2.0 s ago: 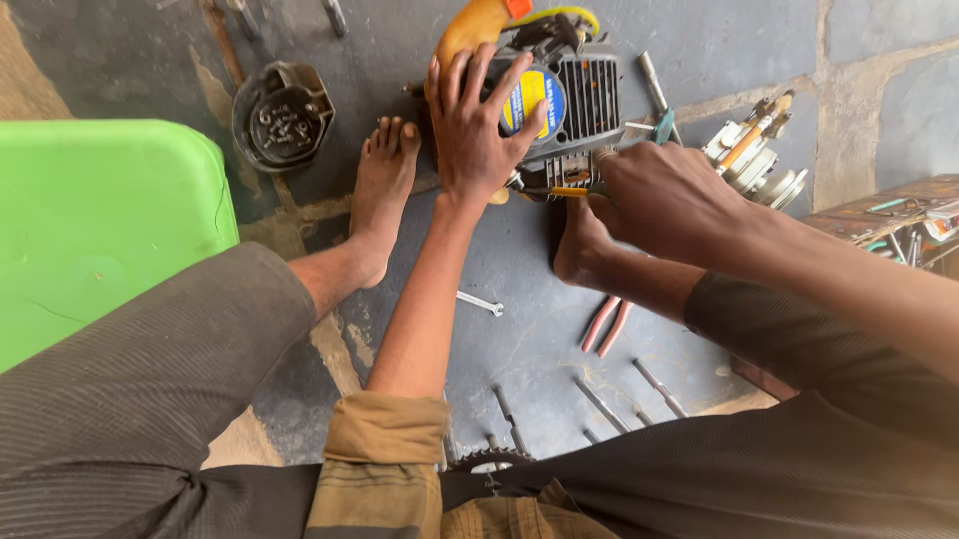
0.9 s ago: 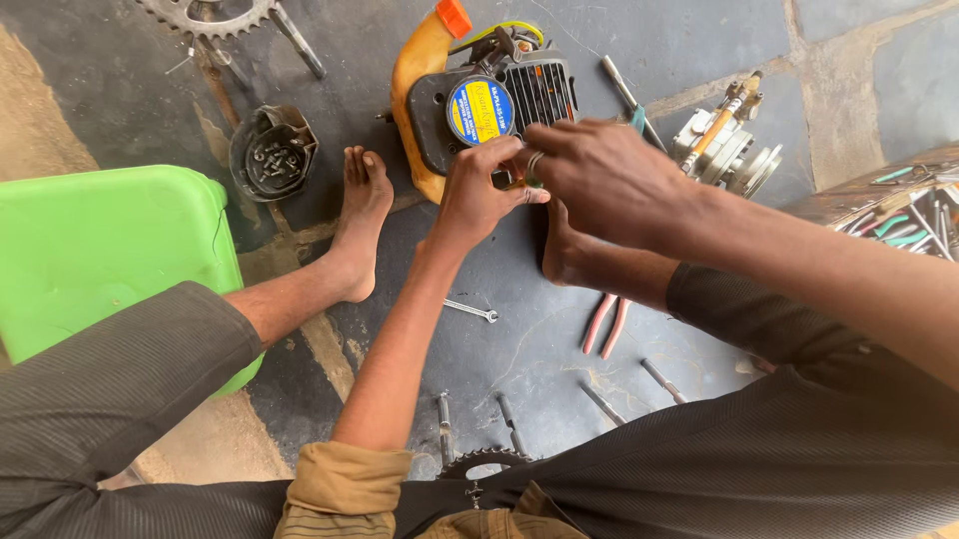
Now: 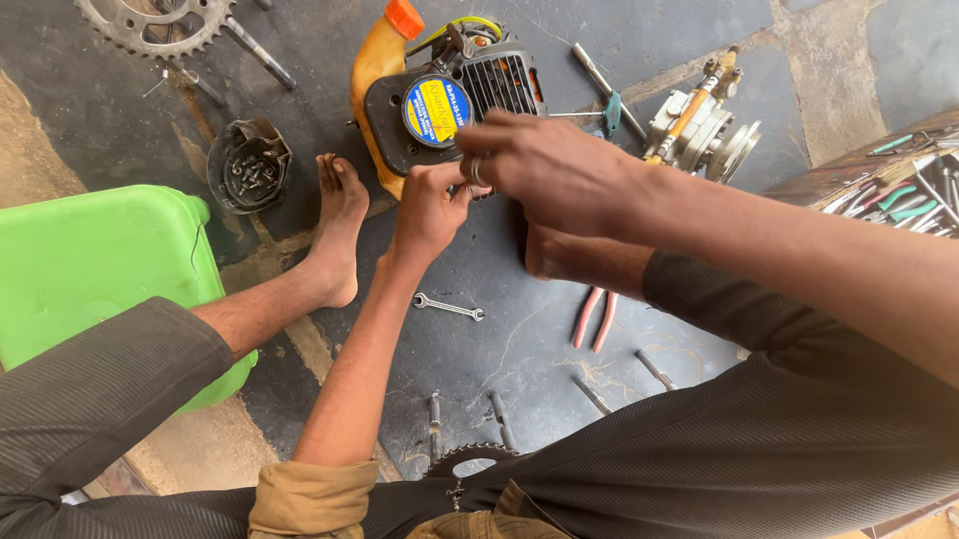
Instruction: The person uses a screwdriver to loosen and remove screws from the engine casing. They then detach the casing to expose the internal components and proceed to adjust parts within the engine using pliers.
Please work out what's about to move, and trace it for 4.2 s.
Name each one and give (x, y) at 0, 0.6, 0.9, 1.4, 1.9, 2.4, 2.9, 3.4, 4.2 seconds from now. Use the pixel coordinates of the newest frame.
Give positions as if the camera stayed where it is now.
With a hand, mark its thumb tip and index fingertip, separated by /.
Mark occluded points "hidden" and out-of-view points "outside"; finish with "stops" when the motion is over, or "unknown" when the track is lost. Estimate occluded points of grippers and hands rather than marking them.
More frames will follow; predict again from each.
left hand: (481, 184)/(489, 173) (481, 172)/(485, 170) (495, 177)/(475, 163) (490, 173)/(481, 160) (480, 162)/(478, 164) (488, 157)/(485, 146) (495, 159)/(473, 147) (471, 199)/(456, 176) (473, 183)/(472, 169)
right hand: (500, 190)/(453, 159) (496, 188)/(486, 169) (490, 165)/(522, 137) (487, 155)/(462, 117) (488, 168)/(450, 145) (489, 146)/(450, 115) (496, 134)/(467, 99) (492, 128)/(460, 93) (545, 160)/(481, 111)

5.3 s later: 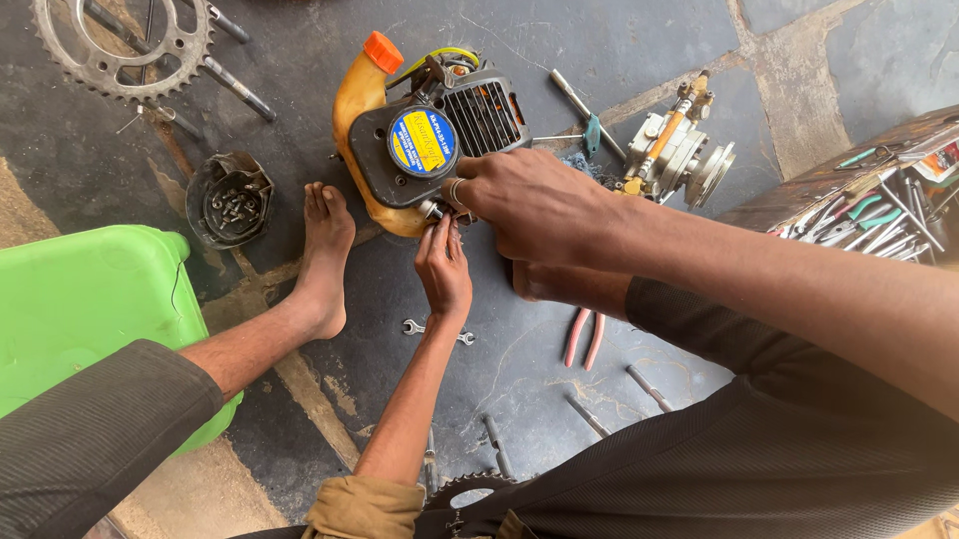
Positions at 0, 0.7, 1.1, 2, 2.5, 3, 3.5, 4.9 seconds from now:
green and yellow screwdriver: hidden (498, 157) (506, 152) (529, 100) (565, 115) (594, 134) (574, 204) hidden
left hand: (455, 227)/(449, 208) (459, 226)/(452, 214) (475, 222)/(469, 219) (218, 216)/(227, 205) (363, 106)/(344, 85) (434, 113)/(415, 84) (436, 127)/(433, 84) (469, 128)/(441, 87)
right hand: (516, 220)/(471, 198) (555, 150)/(517, 146) (561, 146)/(502, 138) (560, 104)/(538, 97) (594, 100)/(580, 89) (624, 124)/(628, 129) (624, 202)/(612, 199) (566, 243)/(568, 255)

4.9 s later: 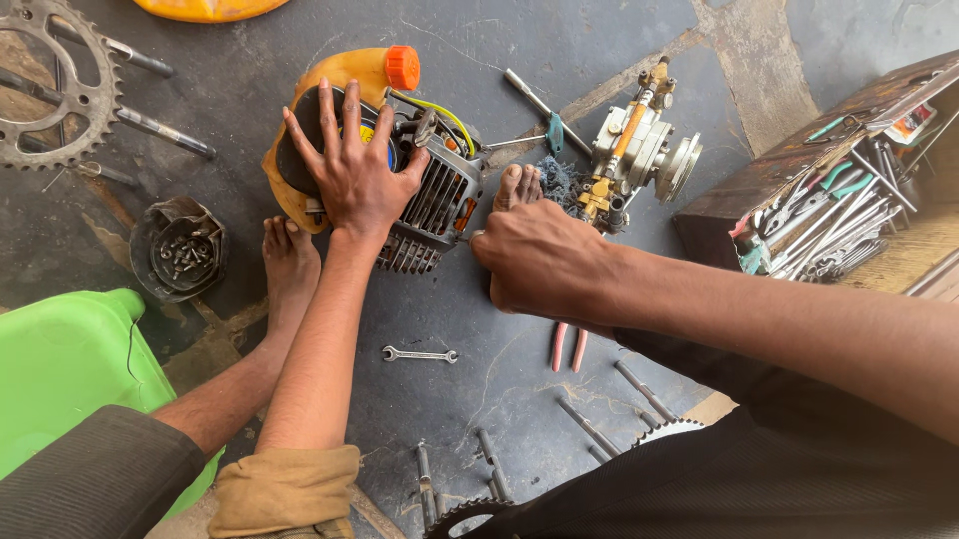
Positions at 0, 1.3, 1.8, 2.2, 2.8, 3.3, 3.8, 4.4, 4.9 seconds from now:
left hand: (423, 149)/(388, 110) (414, 150)/(384, 116) (410, 154)/(382, 118) (406, 155)/(380, 119) (444, 143)/(403, 110) (451, 139)/(408, 104) (427, 140)/(394, 99) (451, 264)/(460, 242) (444, 247)/(435, 246)
right hand: (534, 265)/(538, 279) (501, 248)/(495, 250) (467, 266)/(471, 278) (473, 255)/(473, 265) (522, 260)/(527, 277) (507, 252)/(511, 242) (490, 273)/(504, 269) (469, 275)/(480, 268) (487, 271)/(496, 264)

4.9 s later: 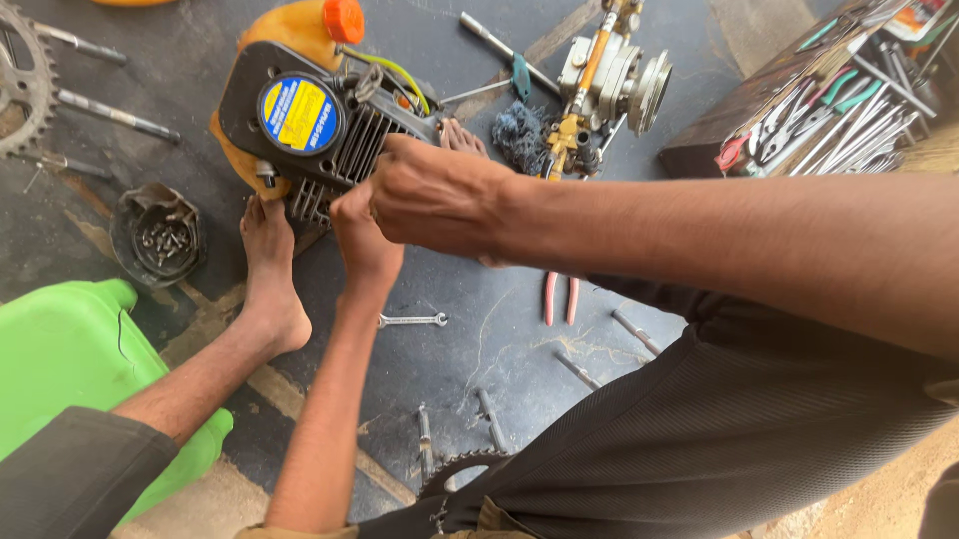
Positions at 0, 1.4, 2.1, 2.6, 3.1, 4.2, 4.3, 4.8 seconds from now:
left hand: (408, 200)/(398, 199) (408, 204)/(399, 192) (426, 207)/(413, 215) (417, 209)/(411, 204) (419, 224)/(393, 185) (424, 200)/(409, 179) (422, 210)/(412, 186) (418, 201)/(410, 178)
right hand: (445, 214)/(452, 205) (421, 223)/(417, 203) (428, 224)/(448, 214) (417, 210)/(393, 194) (434, 243)/(373, 241) (449, 223)/(372, 200) (461, 235)/(394, 219) (463, 237)/(381, 188)

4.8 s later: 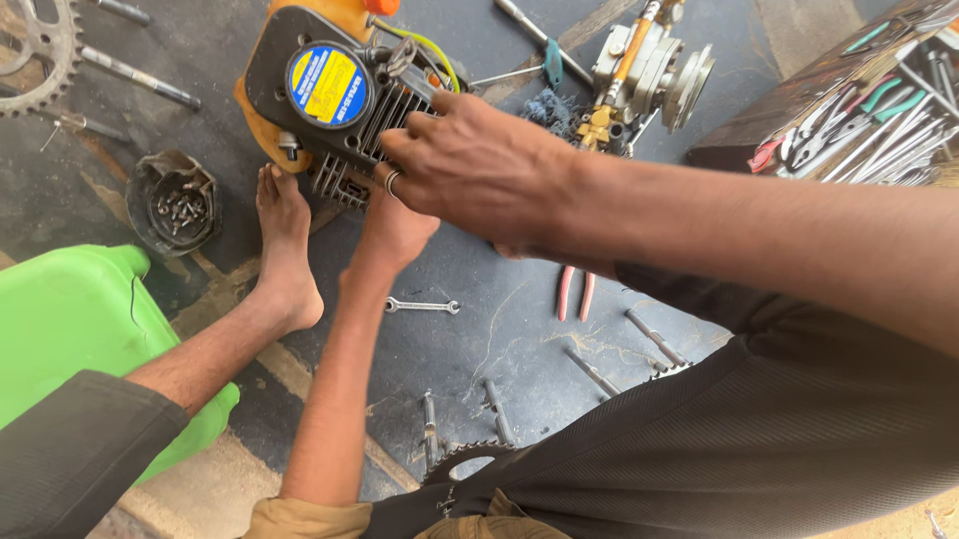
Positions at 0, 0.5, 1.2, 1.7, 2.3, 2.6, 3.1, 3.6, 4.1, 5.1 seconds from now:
green and yellow screwdriver: hidden hidden hidden (430, 134) (431, 148) (439, 152) (431, 119) (372, 93) outside (376, 17)
left hand: (443, 184)/(436, 161) (438, 182)/(430, 175) (445, 176)/(437, 163) (453, 173)/(443, 159) (448, 174)/(438, 166) (449, 172)/(442, 166) (445, 159)/(441, 148) (414, 143)/(410, 139) outside (399, 100)/(391, 75)
right hand: (490, 224)/(409, 168) (498, 202)/(417, 158) (439, 175)/(364, 109) (494, 99)/(478, 119) (453, 189)/(443, 178) (449, 191)/(442, 180) (454, 185)/(445, 181) (444, 183)/(448, 174) (242, 213)/(224, 212) (371, 45)/(390, 17)

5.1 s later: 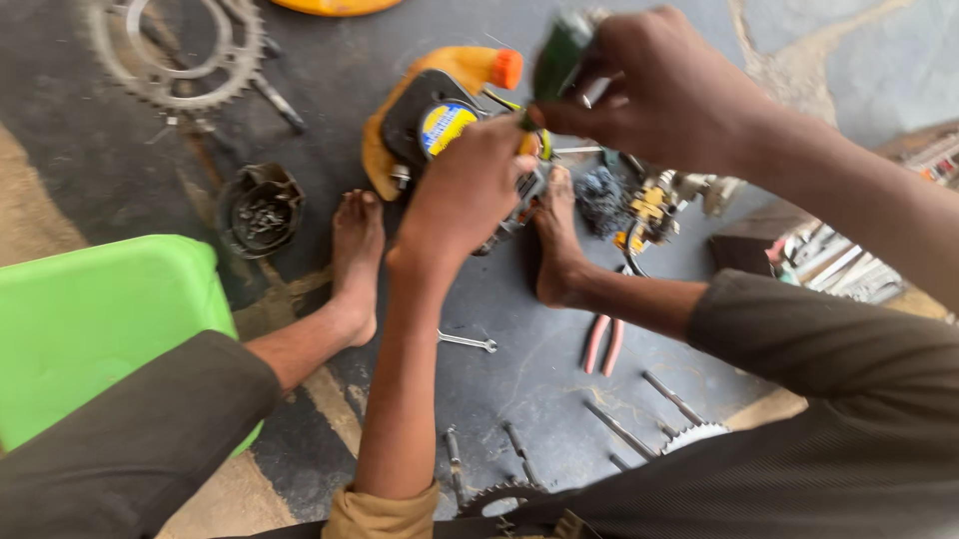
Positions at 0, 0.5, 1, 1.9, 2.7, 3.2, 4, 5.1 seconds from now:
green and yellow screwdriver: (542, 97) (605, 181) hidden hidden hidden hidden hidden hidden
left hand: (530, 159)/(528, 139) (576, 197)/(576, 188) (567, 199)/(572, 194) (549, 202)/(551, 204) (528, 224)/(543, 169) (521, 224)/(546, 169) (520, 219)/(547, 167) (514, 216)/(539, 167)
right hand: (553, 118)/(560, 100) (628, 187)/(632, 176) (607, 207)/(604, 170) (609, 238)/(587, 192) (616, 239)/(611, 234) (601, 219)/(604, 230) (583, 212)/(588, 210) (594, 232)/(595, 225)

